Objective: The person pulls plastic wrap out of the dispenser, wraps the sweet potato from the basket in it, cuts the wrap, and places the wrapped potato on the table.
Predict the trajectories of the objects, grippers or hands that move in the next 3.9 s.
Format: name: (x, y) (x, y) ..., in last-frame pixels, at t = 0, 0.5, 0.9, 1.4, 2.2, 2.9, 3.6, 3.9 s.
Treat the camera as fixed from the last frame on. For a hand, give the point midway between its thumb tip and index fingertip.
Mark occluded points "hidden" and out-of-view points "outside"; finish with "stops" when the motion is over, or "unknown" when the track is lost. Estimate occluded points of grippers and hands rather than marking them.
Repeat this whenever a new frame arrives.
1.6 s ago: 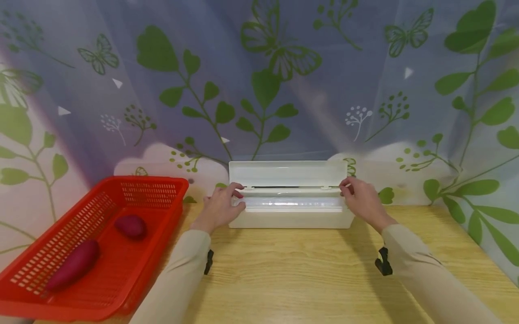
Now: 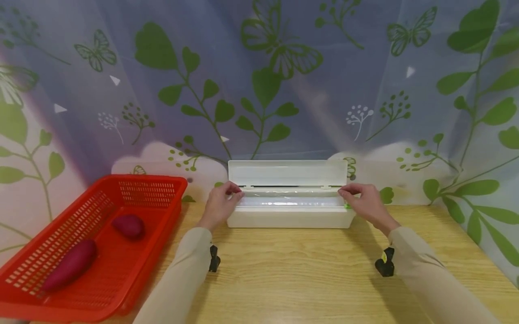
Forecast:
clear plastic wrap sheet: (290, 196) (290, 194) (291, 188) (291, 186) (289, 181) (289, 178) (290, 173) (290, 172)
left hand: (243, 191) (242, 183) (241, 176) (239, 172) (235, 168) (234, 161) (233, 152) (232, 148)
right hand: (336, 190) (338, 180) (341, 174) (341, 168) (345, 162) (346, 150) (349, 143) (350, 139)

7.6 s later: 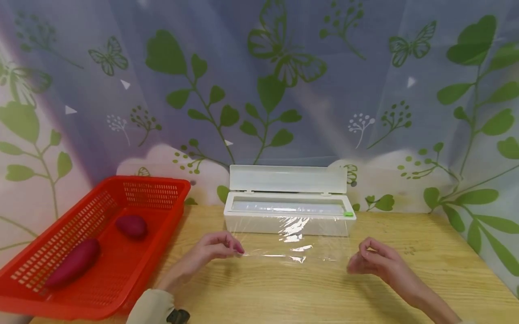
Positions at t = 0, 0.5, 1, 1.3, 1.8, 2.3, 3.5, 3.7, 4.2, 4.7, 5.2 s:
clear plastic wrap sheet: (292, 238) (290, 251) (290, 258) (289, 259) stops
left hand: (235, 247) (243, 260) (242, 278) (239, 286) (234, 284) (232, 284) (227, 224) (223, 215) (200, 198) (177, 195) (156, 205)
right hand: (357, 250) (343, 277) (342, 296) (341, 296) (339, 292) (342, 282) (342, 288) stops

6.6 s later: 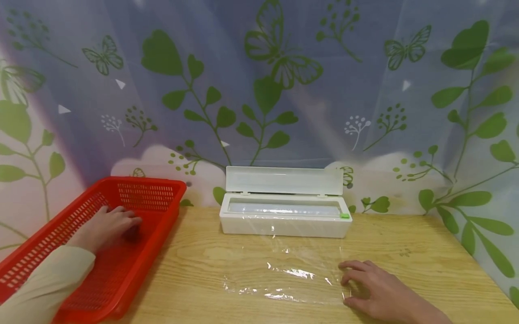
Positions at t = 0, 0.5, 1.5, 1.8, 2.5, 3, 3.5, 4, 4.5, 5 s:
short purple sweet potato: (130, 231) (131, 228) (137, 201) (145, 201) (176, 207) (211, 225) (245, 238) (274, 252) (290, 259) (293, 256)
left hand: (140, 228) (144, 225) (150, 200) (159, 200) (188, 206) (223, 223) (256, 235) (282, 248) (298, 254) (301, 251)
right hand: (338, 288) (338, 288) (338, 288) (338, 288) (337, 285) (335, 278) stops

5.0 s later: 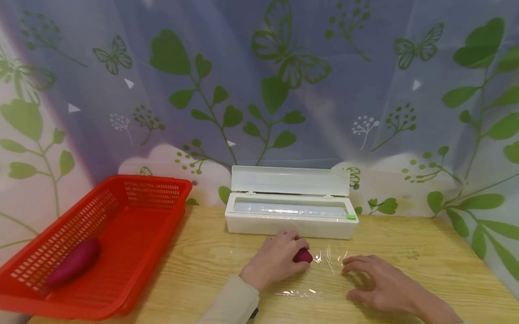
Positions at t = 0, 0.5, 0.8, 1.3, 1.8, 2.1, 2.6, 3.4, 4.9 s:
short purple sweet potato: (298, 257) (296, 257) (287, 258) (287, 258) (287, 258) (287, 258) (286, 262) (287, 254) (284, 234)
clear plastic wrap sheet: (297, 266) (297, 266) (297, 266) (297, 266) (292, 264) (291, 264) (292, 264) (294, 250) (293, 228)
left hand: (306, 251) (304, 249) (278, 249) (237, 284) (238, 279) (235, 278) (233, 277) (233, 262) (237, 216)
right hand: (339, 278) (340, 276) (343, 277) (348, 290) (347, 290) (346, 294) (345, 295) (356, 260) (347, 220)

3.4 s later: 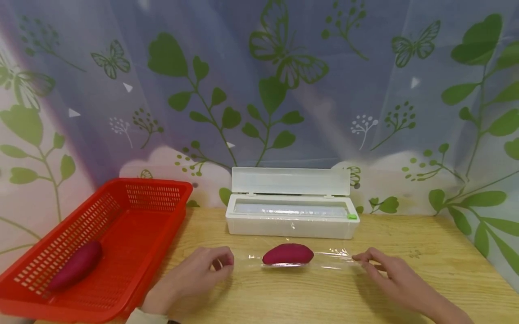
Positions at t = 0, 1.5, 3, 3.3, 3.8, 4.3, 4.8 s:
short purple sweet potato: (288, 255) (285, 235) (285, 244) (287, 247) (285, 238) stops
clear plastic wrap sheet: (293, 250) (292, 229) (292, 237) (293, 241) (292, 235) stops
left hand: (234, 263) (237, 217) (240, 229) (276, 253) (278, 242) (280, 235) (280, 235)
right hand: (358, 260) (348, 220) (344, 233) (325, 249) (304, 246) (292, 238) (292, 235)

